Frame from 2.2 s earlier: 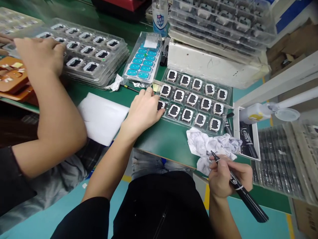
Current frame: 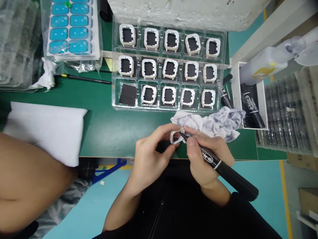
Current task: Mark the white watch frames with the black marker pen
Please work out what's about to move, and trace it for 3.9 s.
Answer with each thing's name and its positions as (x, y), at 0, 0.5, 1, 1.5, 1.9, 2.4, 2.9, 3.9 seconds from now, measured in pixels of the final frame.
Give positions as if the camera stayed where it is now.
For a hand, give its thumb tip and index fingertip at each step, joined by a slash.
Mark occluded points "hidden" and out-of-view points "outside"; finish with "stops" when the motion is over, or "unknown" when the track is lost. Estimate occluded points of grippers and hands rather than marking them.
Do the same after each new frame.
black marker pen: (221, 167) (219, 166) (215, 173) (215, 172) (217, 169) (220, 168) (225, 173) (222, 176)
left hand: (174, 143)/(180, 129) (173, 143)/(180, 129) (173, 141)/(181, 131) (175, 142)/(180, 129) (175, 143)/(179, 131) (183, 148)/(178, 127) (188, 152)/(179, 127) (178, 144)/(181, 128)
right hand: (186, 139)/(191, 143) (185, 138)/(189, 143) (182, 140)/(182, 145) (182, 140)/(183, 145) (184, 140)/(186, 147) (185, 144)/(191, 146) (193, 147)/(196, 153) (189, 147)/(194, 152)

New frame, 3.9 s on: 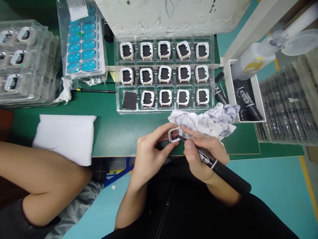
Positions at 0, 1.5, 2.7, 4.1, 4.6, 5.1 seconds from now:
black marker pen: (215, 165) (217, 170) (211, 161) (208, 164) (213, 160) (215, 159)
white watch frame: (175, 135) hidden (128, 100) stops
white watch frame: (148, 99) (149, 97) (174, 136) stops
left hand: (177, 141)/(178, 126) (151, 99)/(142, 101) (178, 142)/(177, 129) (177, 142)/(178, 130) (179, 143)/(176, 127) (182, 147)/(175, 126)
right hand: (184, 141)/(187, 145) (187, 148)/(192, 149) (180, 137)/(183, 141) (179, 139)/(178, 140) (181, 139)/(183, 143) (182, 140)/(188, 142)

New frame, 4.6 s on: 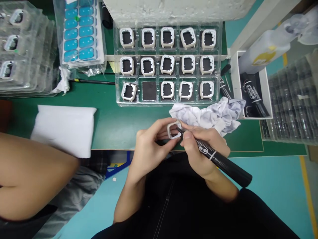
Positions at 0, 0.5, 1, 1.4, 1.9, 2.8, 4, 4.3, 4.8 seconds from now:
black marker pen: (215, 157) (218, 156) (224, 158) (223, 159) (225, 160) (216, 155) (209, 158) (210, 158) (212, 157)
white watch frame: (174, 130) (174, 131) (147, 90) hidden hidden (148, 92) stops
white watch frame: (167, 90) (167, 90) (167, 90) (168, 89) (158, 92) (176, 129) stops
left hand: (180, 138)/(177, 122) (184, 143)/(177, 121) (152, 100)/(146, 80) (167, 94)/(163, 86) (165, 101)/(159, 83) (180, 134)/(179, 121) (177, 133)/(179, 122) (176, 133)/(180, 122) (180, 134)/(179, 121)
right hand: (182, 133)/(185, 138) (184, 135)/(189, 137) (192, 136)/(202, 136) (193, 135)/(201, 138) (195, 137)/(202, 139) (183, 132)/(186, 135) (182, 131)/(183, 132) (182, 132)/(182, 135) (182, 133)/(183, 137)

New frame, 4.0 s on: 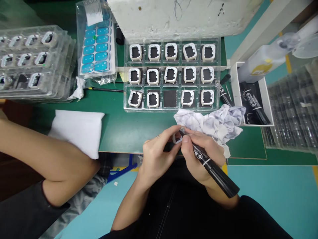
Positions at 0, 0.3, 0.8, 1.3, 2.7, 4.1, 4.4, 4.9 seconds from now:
black marker pen: (209, 163) (210, 163) (213, 162) (215, 163) (226, 166) (216, 163) stops
white watch frame: (178, 135) (178, 136) (177, 136) (178, 134) hidden (171, 99) stops
white watch frame: (187, 98) (187, 98) (187, 98) (187, 98) (189, 99) (179, 135) stops
left hand: (179, 138)/(182, 127) (178, 138)/(182, 128) (182, 139)/(181, 127) (185, 142)/(180, 126) (187, 104)/(187, 93) (181, 139)/(183, 126) (181, 138)/(185, 128) (183, 139)/(185, 128)
right hand: (183, 137)/(184, 138) (184, 138)/(184, 140) (184, 138)/(185, 142) (186, 139)/(188, 142) (198, 142)/(207, 144) (186, 140)/(191, 141) (186, 138)/(190, 140) (185, 136)/(187, 138)

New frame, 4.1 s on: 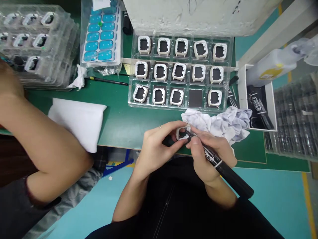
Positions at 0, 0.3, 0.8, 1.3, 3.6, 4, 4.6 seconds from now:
black marker pen: (220, 164) (221, 163) (219, 163) (217, 162) hidden outside (272, 172)
white watch frame: (183, 133) (184, 134) (184, 134) (183, 134) (183, 130) (194, 103) hidden
left hand: (184, 138)/(187, 125) (184, 137)/(189, 127) (186, 138)/(189, 128) (185, 140)/(187, 127) (188, 141)/(183, 121) (196, 114)/(194, 96) (210, 102)/(212, 95)

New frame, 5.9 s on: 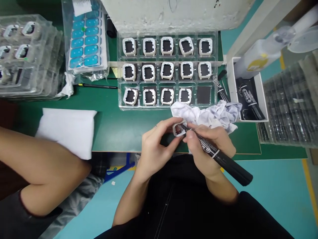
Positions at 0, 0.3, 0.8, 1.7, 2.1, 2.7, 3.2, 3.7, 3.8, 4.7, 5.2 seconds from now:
black marker pen: (218, 155) (218, 154) (214, 157) (214, 158) (213, 157) (215, 157) (217, 155) (223, 159) (225, 160) (243, 175) (240, 173)
white watch frame: (179, 129) (180, 129) (180, 129) (180, 131) (180, 131) (180, 131) (180, 131) (180, 132) (181, 132) (209, 95) (207, 97)
left hand: (181, 135)/(183, 120) (181, 135)/(183, 120) (180, 135)/(184, 121) (179, 137)/(184, 123) (180, 138)/(183, 122) (180, 138)/(184, 123) (180, 137)/(184, 124) (184, 141)/(181, 121) (185, 141)/(181, 121) (201, 106)/(207, 88) (134, 74)/(126, 63)
right hand: (186, 133)/(192, 137) (185, 133)/(191, 135) (185, 132)/(189, 133) (186, 133)/(187, 137) (185, 135)/(187, 137) (187, 134)/(190, 137) (187, 133)/(191, 139) (191, 138)/(197, 139) (192, 139)/(199, 141) (224, 154)/(216, 157) (216, 148)/(208, 158)

